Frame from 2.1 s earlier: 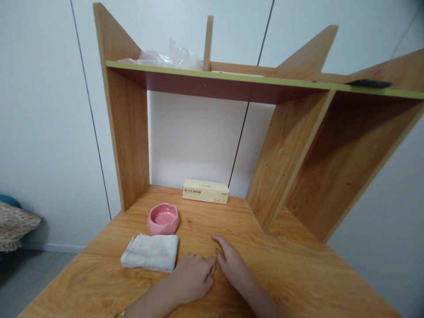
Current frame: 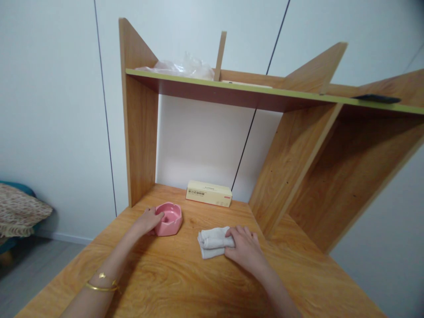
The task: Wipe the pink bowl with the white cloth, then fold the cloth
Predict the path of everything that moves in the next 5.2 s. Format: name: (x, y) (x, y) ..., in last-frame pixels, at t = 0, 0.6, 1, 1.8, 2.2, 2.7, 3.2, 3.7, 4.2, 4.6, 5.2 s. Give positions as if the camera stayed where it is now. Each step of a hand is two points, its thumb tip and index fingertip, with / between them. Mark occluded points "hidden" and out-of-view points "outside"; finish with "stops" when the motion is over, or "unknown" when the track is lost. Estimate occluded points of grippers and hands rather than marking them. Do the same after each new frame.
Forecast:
pink faceted bowl: (168, 220) (189, 222) (199, 234) (204, 236) (205, 235) (207, 229) (207, 229) (207, 234) (209, 230) (209, 236) (211, 229)
white cloth: (215, 242) (228, 237) (214, 227) (214, 244) (215, 244) (218, 240) (218, 242) (220, 246) (219, 245) (223, 248) (219, 251)
left hand: (162, 213)/(160, 216) (179, 216)/(183, 215) (191, 223)/(197, 217) (201, 241)/(205, 219) (205, 241)/(206, 217) (214, 259)/(201, 213) (207, 249)/(200, 212) (205, 251)/(207, 216) (209, 246)/(199, 213) (208, 254)/(207, 215) (208, 246)/(202, 215)
right hand: (229, 246)/(226, 238) (238, 226)/(237, 221) (217, 237)/(214, 227) (217, 239)/(221, 222) (218, 237)/(224, 221) (222, 233)/(230, 221) (219, 232)/(236, 218) (220, 234)/(229, 219) stops

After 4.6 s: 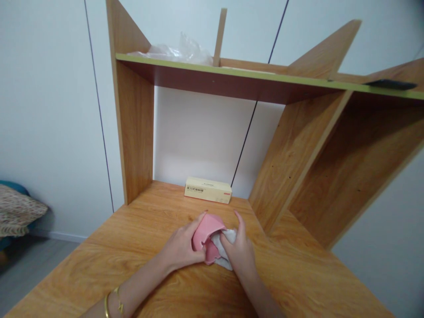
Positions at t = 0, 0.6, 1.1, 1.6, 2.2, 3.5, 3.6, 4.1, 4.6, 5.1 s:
pink faceted bowl: (207, 235) (208, 227) (208, 236) (205, 227) (207, 229) (206, 235) (203, 238) (206, 233) (204, 228) (207, 236)
white cloth: (223, 246) (218, 249) (221, 250) (214, 248) (217, 250) (219, 249) (217, 250) (217, 252) (214, 250) (219, 256)
left hand: (207, 253)/(206, 212) (207, 244)/(201, 212) (203, 248)/(206, 214) (203, 242)/(199, 210) (207, 242)/(197, 208) (202, 249)/(204, 214) (201, 250)/(205, 216) (212, 252)/(199, 211) (205, 243)/(200, 212) (207, 251)/(205, 213)
right hand: (222, 232)/(233, 215) (220, 233)/(230, 216) (222, 233)/(232, 214) (218, 235)/(230, 216) (223, 235)/(230, 217) (222, 234)/(231, 213) (220, 235)/(229, 214) (221, 238)/(223, 220) (219, 235)/(227, 217) (221, 235)/(227, 216)

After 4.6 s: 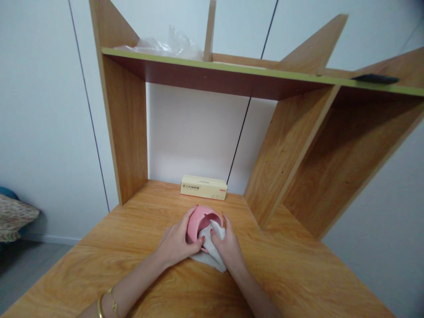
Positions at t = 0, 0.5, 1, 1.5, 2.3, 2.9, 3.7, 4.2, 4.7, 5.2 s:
left hand: (201, 239)/(195, 208) (203, 247)/(201, 209) (201, 239)/(196, 208) (208, 250)/(198, 207) (203, 242)/(200, 210) (193, 233)/(193, 208) (206, 241)/(196, 205) (201, 236)/(195, 206) (195, 234)/(194, 206) (203, 235)/(193, 205)

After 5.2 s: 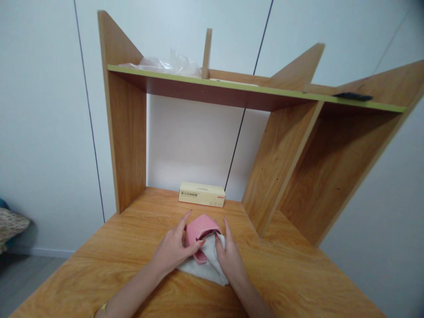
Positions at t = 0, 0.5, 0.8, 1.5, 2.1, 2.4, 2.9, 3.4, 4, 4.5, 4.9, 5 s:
pink faceted bowl: (201, 233) (197, 235) (200, 241) (195, 233) (183, 215) (196, 221) (208, 231) (233, 223) (235, 231) (234, 232) stops
white cloth: (211, 261) (210, 255) (211, 260) (208, 257) (200, 263) stops
left hand: (201, 243)/(192, 213) (198, 243)/(195, 217) (201, 249)/(199, 219) (193, 228)/(188, 225) (176, 213)/(176, 225) (191, 220)/(186, 214) (206, 246)/(194, 213) (194, 237)/(195, 241) (192, 235)/(191, 244) (186, 233)/(185, 235) (185, 238)/(187, 239) (184, 238)/(187, 240)
right hand: (218, 238)/(224, 218) (216, 235)/(225, 216) (215, 241)/(222, 218) (216, 233)/(225, 217) (215, 232)/(214, 223) (215, 232)/(216, 219) (223, 232)/(216, 228) (246, 227)/(245, 218) (250, 232)/(245, 223) (248, 230)/(244, 223) (242, 222)/(241, 218) (229, 230)/(230, 234)

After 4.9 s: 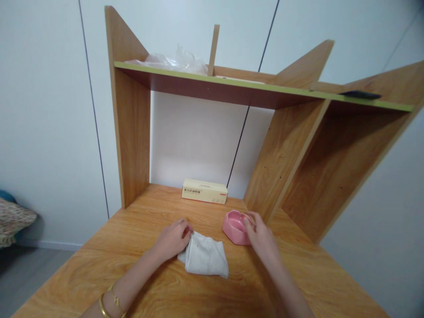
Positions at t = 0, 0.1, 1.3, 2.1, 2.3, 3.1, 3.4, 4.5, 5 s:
white cloth: (205, 255) (205, 255) (233, 263) (229, 268) (232, 271) (226, 280) (227, 280) (228, 277) (232, 264)
left hand: (189, 233)/(191, 235) (188, 234)/(191, 235) (191, 242)/(196, 240) (198, 270)/(194, 252) (199, 276)/(198, 254) (193, 243)/(194, 238) (192, 246)/(192, 241) (176, 293)/(186, 270) (193, 235)/(193, 233)
right hand: (245, 218)/(244, 215) (233, 226)/(233, 230) (271, 274)/(273, 255) (261, 267)/(257, 257) (266, 279)/(259, 265) unknown

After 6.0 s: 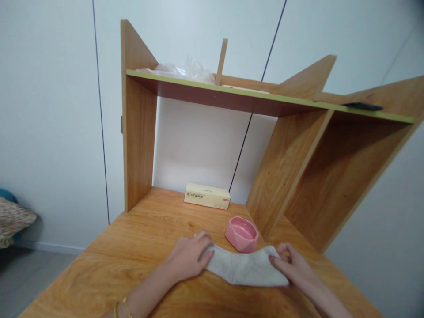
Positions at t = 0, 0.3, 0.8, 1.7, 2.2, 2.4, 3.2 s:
white cloth: (244, 268) (216, 256) (209, 256) (246, 268) (250, 267) stops
left hand: (210, 255)/(214, 249) (184, 227)/(187, 231) (186, 230)/(189, 229) (193, 241)/(195, 230) (193, 243)/(197, 236) (193, 239)/(196, 236) (200, 238)/(204, 240)
right hand: (269, 254)/(276, 256) (221, 229)/(221, 220) (220, 230)/(219, 224) (262, 271)/(276, 286) unknown

